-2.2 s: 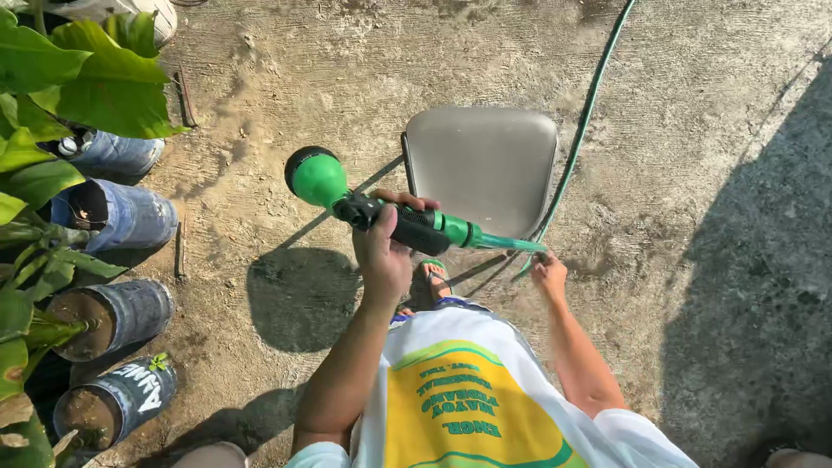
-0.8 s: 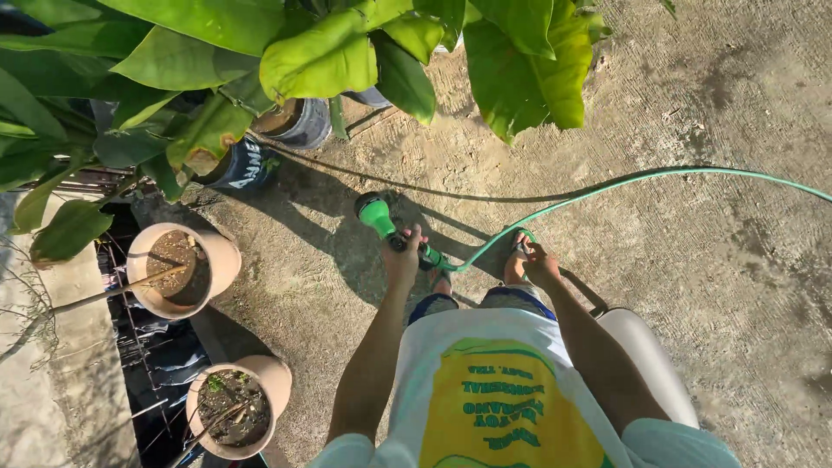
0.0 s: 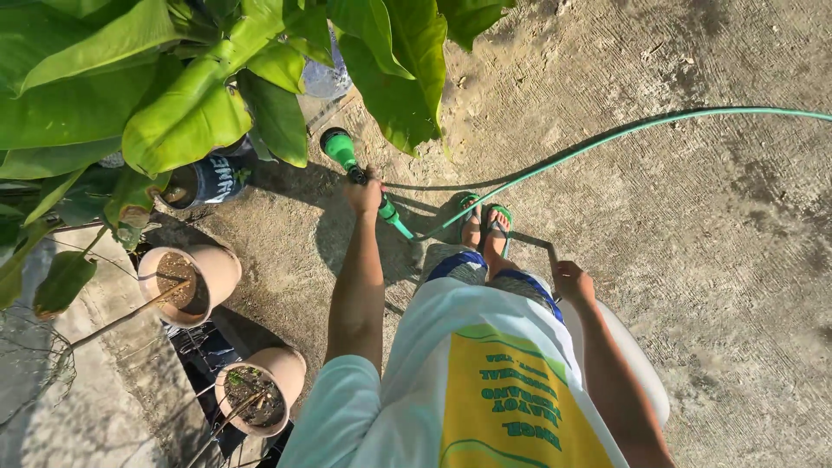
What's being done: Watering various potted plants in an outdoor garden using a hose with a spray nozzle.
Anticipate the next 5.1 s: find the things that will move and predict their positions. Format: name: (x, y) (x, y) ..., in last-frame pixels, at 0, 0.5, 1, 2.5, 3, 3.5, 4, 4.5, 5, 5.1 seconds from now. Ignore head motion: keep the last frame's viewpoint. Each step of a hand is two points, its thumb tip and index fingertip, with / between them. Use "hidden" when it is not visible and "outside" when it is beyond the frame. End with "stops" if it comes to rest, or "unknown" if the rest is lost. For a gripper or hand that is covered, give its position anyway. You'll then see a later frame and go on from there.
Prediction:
green and black hose spray nozzle: (358, 174) (350, 169) (343, 159) (530, 34) (519, 26) stops
left hand: (371, 163)/(376, 173) (365, 161)/(368, 168) (358, 153)/(360, 159) (558, 29)/(544, 47) (551, 18)/(536, 41) (579, 17)/(548, 39) stops
right hand: (553, 266)/(556, 265) (570, 252)/(573, 246) (570, 259)/(573, 253) (557, 108)/(548, 55) (537, 89)/(541, 91) (537, 75)/(543, 77) (532, 73)/(538, 74) (531, 76)/(536, 79) (546, 77)/(552, 84) (549, 79)/(555, 86)

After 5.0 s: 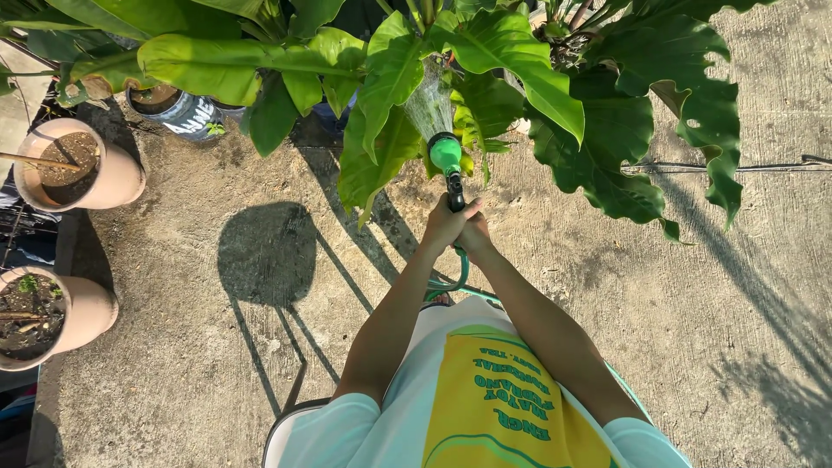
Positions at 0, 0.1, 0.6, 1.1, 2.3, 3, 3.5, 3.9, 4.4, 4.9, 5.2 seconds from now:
green and black hose spray nozzle: (454, 183) (453, 182) (483, 207) (679, 203) (830, 67) (803, 88) (790, 90) (793, 65) (814, 51) outside outside
left hand: (480, 201)/(463, 203) (480, 201)/(463, 202) (508, 228)/(488, 229) (714, 244)/(683, 236) outside outside/(817, 109) outside/(818, 93) outside/(810, 67) outside outside outside
right hand: (450, 221)/(452, 228) (450, 224)/(453, 231) (473, 243)/(475, 250) (658, 261)/(649, 257) outside/(817, 121) (795, 121)/(775, 132) (781, 115)/(766, 127) (794, 85)/(783, 97) (824, 70)/(816, 75) outside outside

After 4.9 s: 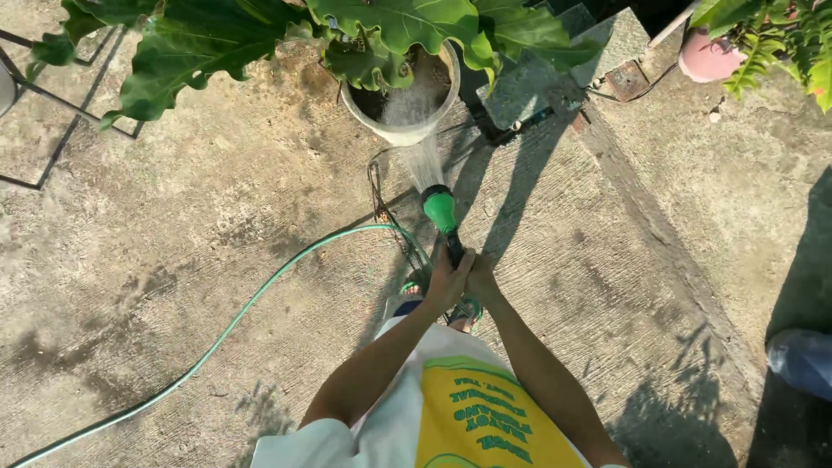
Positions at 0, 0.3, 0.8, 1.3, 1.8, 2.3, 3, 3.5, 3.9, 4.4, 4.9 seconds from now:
green and black hose spray nozzle: (450, 234) (452, 233) (446, 236) (444, 242) (569, 256) outside outside outside outside outside outside
left hand: (472, 252)/(460, 252) (474, 252)/(463, 252) (469, 256)/(457, 253) (468, 261)/(455, 259) (580, 282)/(556, 268) (687, 298)/(680, 298) outside/(826, 197) outside outside outside outside
right hand: (455, 261)/(456, 264) (458, 261)/(457, 265) (450, 264)/(448, 266) (447, 271)/(444, 270) (525, 302)/(543, 269) (800, 266)/(803, 254) outside outside outside outside outside

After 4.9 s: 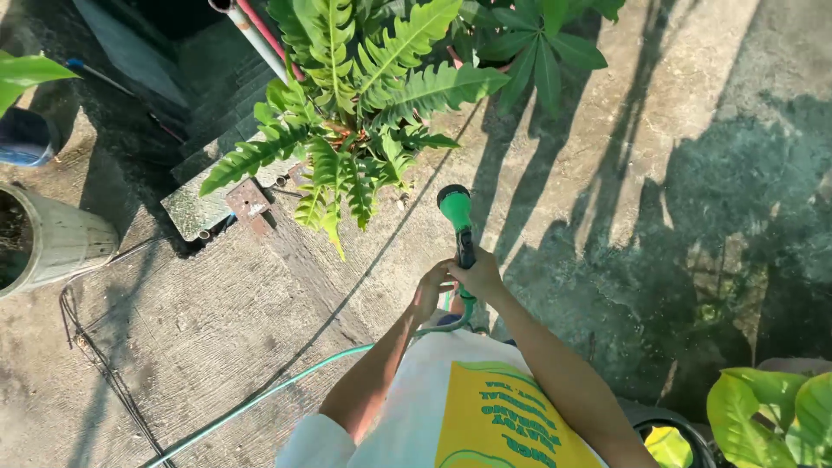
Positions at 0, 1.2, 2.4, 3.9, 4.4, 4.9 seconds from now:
green and black hose spray nozzle: (463, 235) (467, 303) (465, 301) (471, 303) (445, 295) (447, 296)
left hand: (443, 267)/(457, 260) (495, 327)/(478, 310) (495, 328)/(473, 305) (426, 239)/(442, 251) (429, 310)/(463, 315) (428, 309)/(460, 320)
right hand: (451, 265)/(459, 261) (462, 336)/(465, 321) (461, 327)/(462, 314) (466, 338)/(470, 331) (442, 323)/(448, 317) (440, 326)/(447, 320)

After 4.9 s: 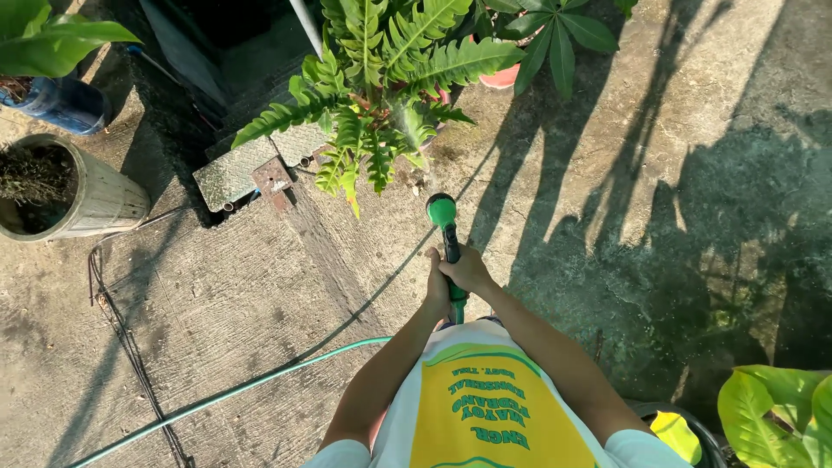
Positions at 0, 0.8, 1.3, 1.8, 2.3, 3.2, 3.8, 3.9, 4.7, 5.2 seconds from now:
green and black hose spray nozzle: (450, 238) (490, 228) (494, 221) (508, 234) (530, 264) (531, 267) (601, 273) (603, 276) (578, 287) (578, 296)
left hand: (431, 249)/(461, 265) (466, 232)/(487, 247) (469, 227)/(489, 234) (483, 241)/(502, 252) (504, 273)/(520, 284) (506, 280)/(521, 296) (566, 283)/(581, 299) (568, 284)/(587, 299) (538, 297)/(558, 319) (538, 309)/(558, 326)
right hand: (440, 263)/(448, 261) (476, 244)/(481, 237) (484, 234)/(488, 226) (497, 249)/(501, 241) (518, 283)/(522, 279) (516, 295)/(521, 289) (568, 303)/(572, 300) (568, 306)/(571, 301) (540, 321)/(547, 314) (545, 331)/(553, 327)

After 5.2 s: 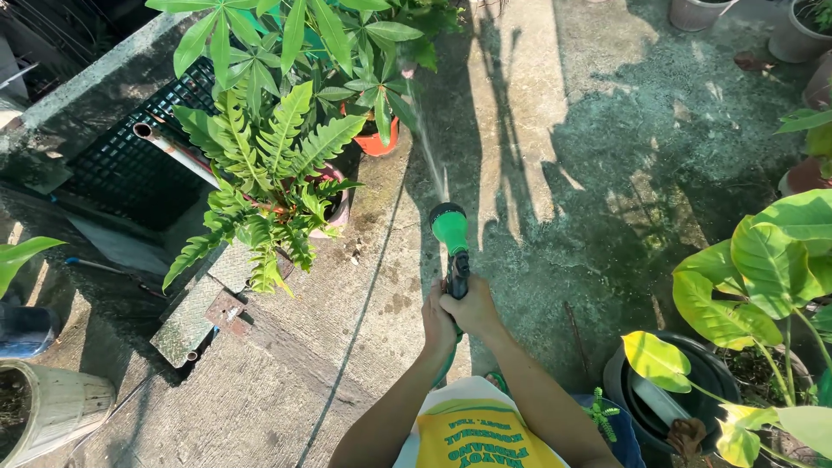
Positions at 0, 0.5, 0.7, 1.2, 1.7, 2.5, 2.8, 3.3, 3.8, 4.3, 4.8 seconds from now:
green and black hose spray nozzle: (456, 257) (458, 258) (458, 259) (457, 261) (458, 263) (479, 285) (480, 309) (396, 347) (401, 366) (391, 365) (378, 370)
left hand: (433, 283)/(459, 290) (434, 284)/(461, 292) (434, 285)/(460, 297) (432, 286)/(460, 296) (432, 289)/(460, 300) (449, 297)/(469, 308) (447, 317)/(472, 323) (366, 357)/(392, 372) (372, 367)/(400, 375) (362, 374)/(390, 382) (351, 378)/(378, 387)
right hand: (444, 296)/(451, 291) (444, 297)/(450, 293) (442, 299)/(449, 294) (441, 302)/(448, 297) (443, 305)/(449, 298) (455, 315)/(467, 311) (451, 336)/(463, 334) (370, 375)/(382, 368) (375, 396)/(382, 386) (366, 394)/(379, 382) (354, 399)/(366, 388)

